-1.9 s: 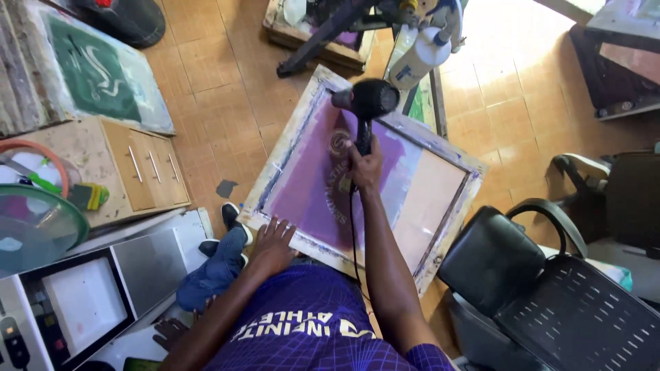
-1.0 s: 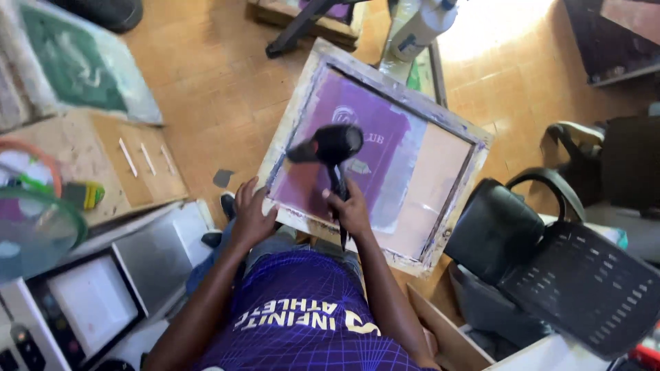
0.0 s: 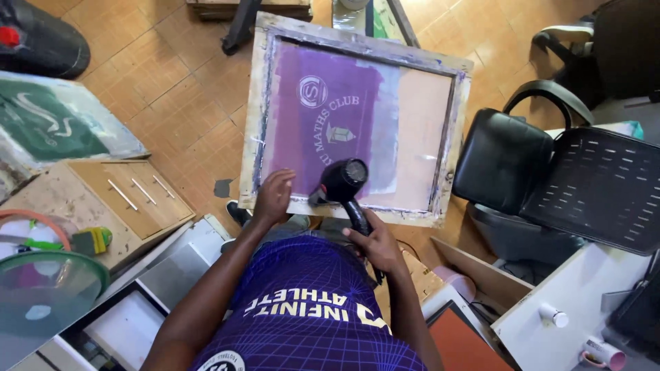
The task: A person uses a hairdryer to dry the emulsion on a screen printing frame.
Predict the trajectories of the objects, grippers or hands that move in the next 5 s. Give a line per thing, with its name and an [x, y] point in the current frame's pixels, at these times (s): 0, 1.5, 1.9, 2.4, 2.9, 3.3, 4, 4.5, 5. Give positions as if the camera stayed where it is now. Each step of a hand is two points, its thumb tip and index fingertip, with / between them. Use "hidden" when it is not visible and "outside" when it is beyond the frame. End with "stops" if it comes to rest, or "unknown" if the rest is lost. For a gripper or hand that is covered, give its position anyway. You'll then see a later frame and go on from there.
black hair dryer: [342, 183] [470, 202] [473, 188] [462, 172] [461, 132] [401, 105] [352, 137] [419, 145] [370, 64]
left hand: [287, 183]/[295, 177] [322, 199]/[324, 197] [336, 191]/[337, 189] [341, 182]/[324, 154] [345, 164]/[321, 138] [346, 172]/[329, 144] [316, 189]/[294, 168] [309, 191]/[287, 170] [310, 215]/[297, 193]
right hand: [345, 234]/[350, 219] [443, 238]/[450, 243] [448, 223]/[457, 231] [446, 214]/[456, 217] [441, 173]/[449, 173] [394, 150]/[398, 148] [352, 183]/[358, 175] [406, 189]/[416, 181] [354, 112]/[368, 98]

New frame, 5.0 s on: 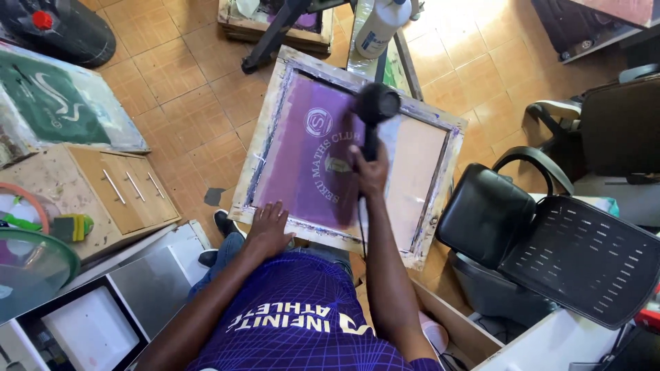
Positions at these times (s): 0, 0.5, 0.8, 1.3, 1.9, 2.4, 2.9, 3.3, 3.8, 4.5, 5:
black hair dryer: [373, 107] [333, 196] [406, 231] [433, 241] [554, 327] [486, 282] [421, 224] [412, 233] [429, 232] [433, 216] [416, 132]
wooden screen printing frame with purple emulsion: [350, 157] [354, 156] [355, 152] [353, 159] [378, 167] [395, 138] [363, 150] [349, 156] [355, 158] [359, 159] [362, 150]
left hand: [295, 236]/[286, 213] [286, 229]/[286, 213] [304, 241]/[315, 216] [312, 231]/[317, 227] [350, 198]/[356, 198] [396, 99]/[380, 82] unknown
right hand: [352, 147]/[367, 136] [324, 249]/[334, 230] [388, 274]/[398, 267] [402, 273]/[411, 276] [462, 334]/[495, 311] [426, 297]/[444, 285] [392, 261]/[403, 245] [389, 268]/[398, 250] [405, 263]/[414, 251] [411, 249]/[419, 239] [395, 171]/[401, 171]

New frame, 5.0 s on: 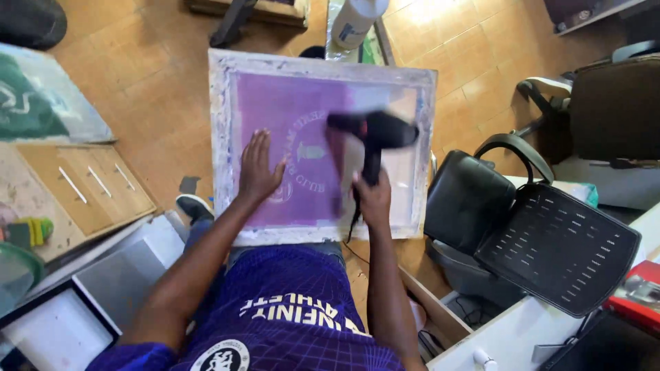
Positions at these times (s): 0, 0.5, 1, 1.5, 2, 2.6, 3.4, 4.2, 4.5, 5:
black hair dryer: [377, 132] [342, 68] [269, 56] [216, 88] [245, 207] [302, 231] [361, 249] [414, 253] [429, 251] [444, 228]
wooden screen printing frame with purple emulsion: [322, 150] [318, 146] [301, 148] [298, 150] [301, 149] [309, 149] stops
left hand: [284, 160]/[270, 136] [220, 177]/[193, 162] [215, 181]/[196, 160] [196, 186]/[191, 167] [199, 198]/[212, 198] [246, 206]/[259, 196] [297, 226]/[297, 199] [301, 231]/[299, 198] [302, 231]/[298, 198] [339, 224]/[340, 191]
right hand: [355, 176]/[362, 174] [318, 119]/[335, 111] [262, 115]/[274, 100] [221, 149]/[232, 136] [244, 259]/[254, 240] [286, 278]/[295, 263] [331, 287]/[339, 283] [379, 281]/[385, 285] [394, 275]/[402, 277] [411, 259]/[419, 260]

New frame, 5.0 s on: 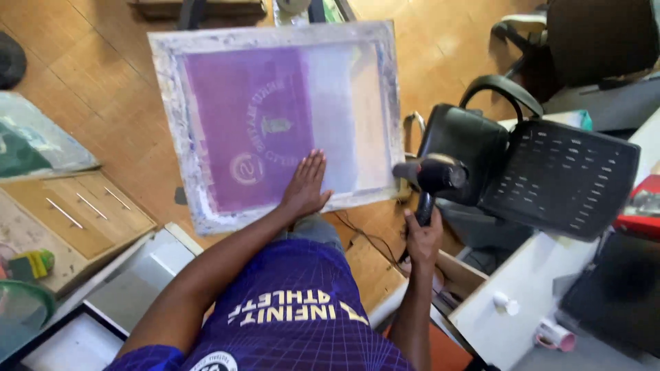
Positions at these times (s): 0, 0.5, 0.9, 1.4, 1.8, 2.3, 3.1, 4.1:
black hair dryer: [434, 175] [430, 143] [426, 113] [421, 56] [416, 17] [370, 12] [240, 19] [152, 50]
wooden screen printing frame with purple emulsion: [283, 126] [283, 127] [283, 127] [283, 123] [284, 122] [281, 122] [278, 118] [268, 121]
left hand: [331, 196]/[324, 162] [348, 186]/[342, 153] [343, 170]/[334, 137] [316, 156]/[295, 129] [290, 162]/[264, 140] [293, 152]/[266, 127] [256, 178]/[233, 159] [211, 206]/[186, 189]
right hand: [407, 213]/[416, 213] [408, 182]/[416, 177] [408, 155]/[416, 147] [406, 105]/[413, 104] [400, 72]/[410, 69] [362, 70]/[371, 61] [253, 83]/[260, 64] [176, 115]/[182, 100]

